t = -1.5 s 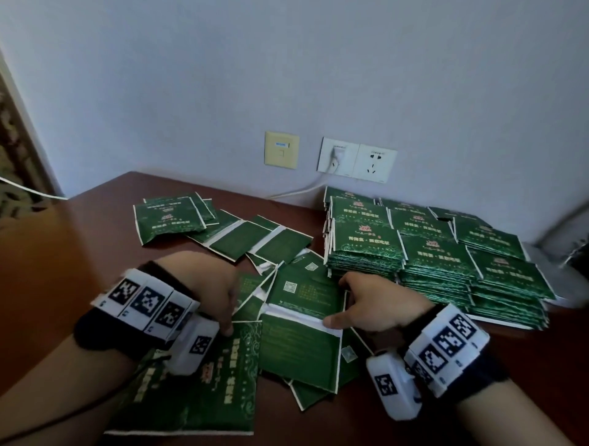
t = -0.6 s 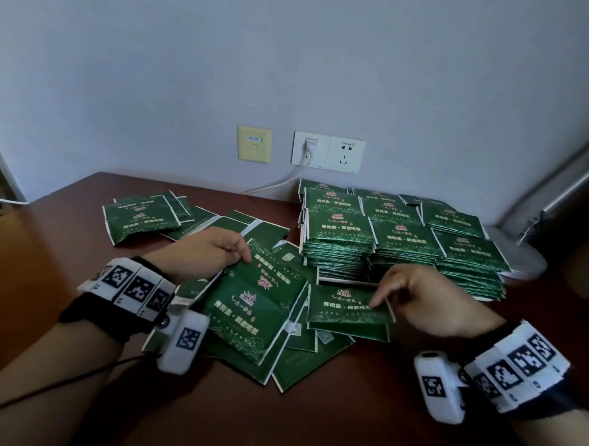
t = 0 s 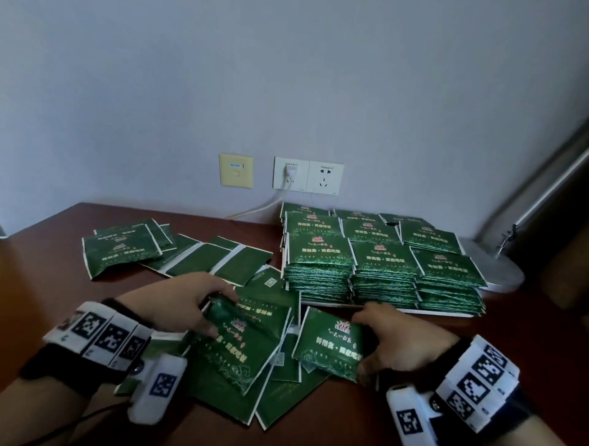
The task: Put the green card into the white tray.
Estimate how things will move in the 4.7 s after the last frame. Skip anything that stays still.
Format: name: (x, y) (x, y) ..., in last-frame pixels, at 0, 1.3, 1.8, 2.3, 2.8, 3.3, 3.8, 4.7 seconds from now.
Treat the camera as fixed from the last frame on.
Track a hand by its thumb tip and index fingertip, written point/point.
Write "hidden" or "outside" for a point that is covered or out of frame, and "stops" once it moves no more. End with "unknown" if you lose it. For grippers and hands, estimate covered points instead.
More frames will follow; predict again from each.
green card packet: (241, 338) (308, 208) stops
green card packet: (333, 345) (356, 211) (353, 212) (353, 212) (353, 212) (353, 212) (353, 212) hidden
green card packet: (225, 391) (225, 391) (225, 391) (241, 348) (245, 349) (246, 331) (266, 334) (336, 203)
green card packet: hidden hidden hidden (289, 352) (291, 351) (314, 331) (356, 342) (432, 203)
left hand: (215, 333)/(241, 301) (297, 207)/(289, 205) (272, 222)/(265, 225) (228, 326)/(215, 296) (220, 338)/(222, 328) (221, 318)/(239, 308) (227, 319)/(251, 323) (322, 207)/(327, 189)
right hand: (354, 371)/(346, 331) (364, 203)/(362, 196) (353, 206)/(357, 205) (284, 309)/(295, 301) (289, 325)/(290, 300) (346, 331)/(325, 307) (402, 331)/(376, 341) (457, 207)/(467, 191)

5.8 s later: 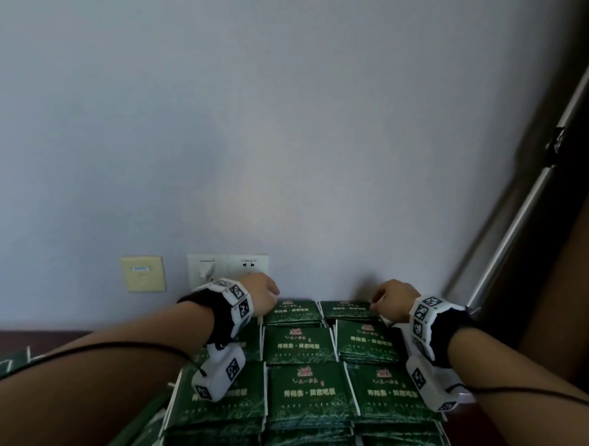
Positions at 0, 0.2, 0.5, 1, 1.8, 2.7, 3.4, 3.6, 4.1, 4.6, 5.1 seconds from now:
green card packet: outside outside outside outside outside outside (207, 325) (219, 346) (223, 349) (217, 348) (217, 348)
green card packet: outside outside outside outside outside outside (298, 325) (299, 334) (292, 340) (289, 347) (289, 347)
left hand: (276, 298)/(279, 294) (264, 300)/(265, 299) (173, 415)/(165, 424) outside outside outside (200, 325)/(193, 294) (207, 333)/(203, 315) (210, 338)/(189, 329) (190, 350)/(172, 342) outside
right hand: (372, 307)/(373, 306) (358, 302)/(359, 298) (268, 413)/(272, 407) outside outside outside (306, 339)/(307, 322) (313, 341)/(314, 327) (308, 346)/(316, 334) (257, 360)/(264, 351) outside

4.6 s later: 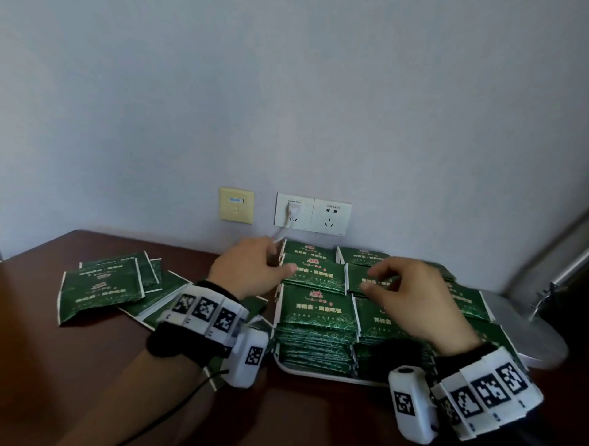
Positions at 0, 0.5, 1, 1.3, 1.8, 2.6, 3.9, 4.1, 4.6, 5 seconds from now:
green card packet: (99, 288) (99, 288) (97, 277) (88, 300) (58, 390) (218, 445) outside outside outside outside
green card packet: (161, 299) (161, 299) (163, 307) (155, 325) (161, 442) outside outside outside (388, 441) outside
green card packet: (147, 270) (147, 270) (145, 270) (138, 290) (127, 371) hidden hidden hidden outside outside
green card packet: (226, 308) (226, 308) (223, 303) (209, 324) (239, 420) outside hidden hidden outside outside
green card packet: (156, 275) (156, 275) (151, 274) (144, 288) (129, 372) hidden hidden hidden hidden hidden
green card packet: (234, 364) (234, 364) (234, 337) (243, 381) outside outside outside stops
left hand: (298, 268)/(278, 260) (143, 307)/(138, 283) (155, 307)/(154, 285) (144, 344)/(147, 315) outside/(146, 424) outside outside outside/(314, 434) outside/(330, 439) (300, 418)/(318, 419)
right hand: (361, 284)/(368, 278) (166, 368)/(186, 323) (126, 359)/(170, 319) (112, 403)/(152, 347) outside outside outside/(365, 442) (397, 437)/(395, 435) outside/(389, 417) (435, 415)/(419, 420)

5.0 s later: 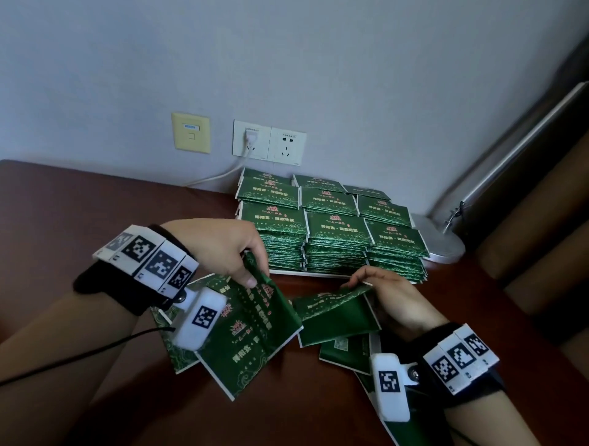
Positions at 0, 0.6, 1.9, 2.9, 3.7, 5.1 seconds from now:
green card packet: (247, 331) (273, 227) (273, 216) stops
green card packet: (335, 315) (344, 283) (338, 223) stops
green card packet: (181, 348) (181, 348) (181, 348) (289, 308) (288, 311) (362, 182)
green card packet: (350, 354) (350, 354) (350, 354) (380, 356) (380, 302) (419, 220)
left hand: (259, 289)/(273, 286) (267, 210)/(273, 193) (247, 295)/(267, 287) (277, 287)/(275, 279) (272, 284)/(291, 257) (334, 189)/(342, 162)
right hand: (362, 288)/(350, 289) (358, 283)/(364, 266) (332, 291)/(337, 280) (375, 328)/(358, 312) (404, 299)/(389, 282) (427, 230)/(431, 208)

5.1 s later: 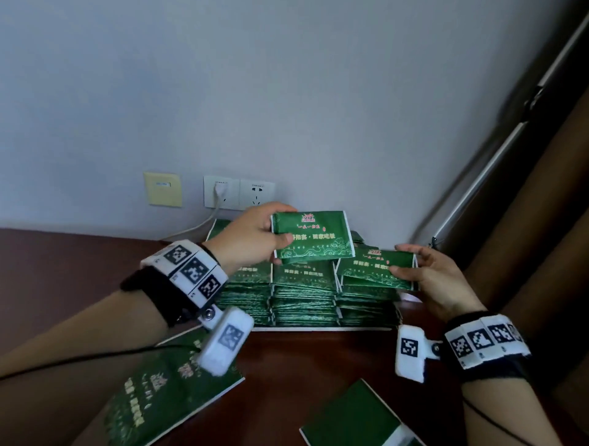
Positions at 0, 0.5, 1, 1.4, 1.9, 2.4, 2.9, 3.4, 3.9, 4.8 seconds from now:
green card packet: (313, 235) (356, 239) (361, 250) (357, 251) (350, 253) stops
green card packet: (375, 268) (370, 276) (370, 280) (364, 279) stops
green card packet: (170, 386) (170, 386) (170, 386) (170, 386) (170, 386) (191, 375) (209, 399) (208, 384) (198, 387) (216, 364)
green card packet: (361, 423) (361, 423) (361, 423) (361, 423) (361, 423) outside outside (302, 381) (292, 390) (296, 388)
left hand: (290, 242)/(297, 215) (344, 233)/(346, 220) (351, 242)/(348, 229) (348, 250)/(347, 232) (266, 293)/(263, 292) (161, 389)/(176, 347) (176, 416)/(195, 390) (164, 410)/(197, 367) (168, 390)/(193, 361) (194, 396)/(205, 363)
right hand: (391, 274)/(393, 251) (383, 279)/(397, 258) (373, 303)/(385, 270) (367, 301)/(379, 274) (324, 319)/(329, 289) (376, 439)/(354, 373) outside/(374, 402) (316, 364)/(311, 359) (301, 409)/(291, 349) (307, 419)/(302, 377)

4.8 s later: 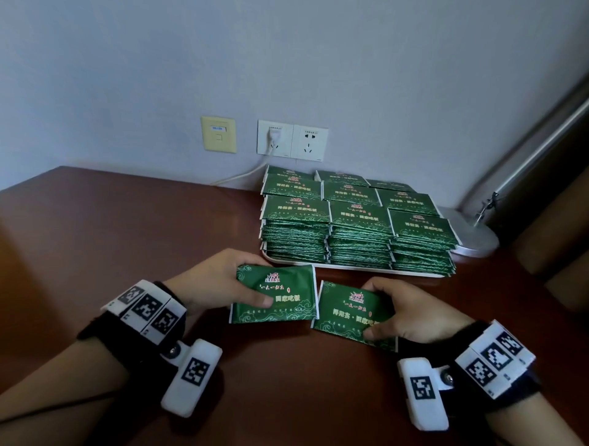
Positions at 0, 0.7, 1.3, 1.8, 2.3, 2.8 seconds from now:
green card packet: (274, 293) (301, 318) (301, 305) (302, 167) (298, 195) (300, 198)
green card packet: (354, 315) (361, 323) (359, 314) (388, 176) (370, 196) (357, 197)
left hand: (269, 309)/(275, 285) (305, 276)/(265, 302) (286, 317)/(292, 299) (287, 174)/(277, 154) (283, 191)/(281, 167) (307, 208)/(284, 178)
right hand: (365, 340)/(360, 306) (337, 298)/(340, 306) (340, 298)/(342, 295) (400, 191)/(409, 176) (395, 194)/(389, 182) (350, 227)/(363, 194)

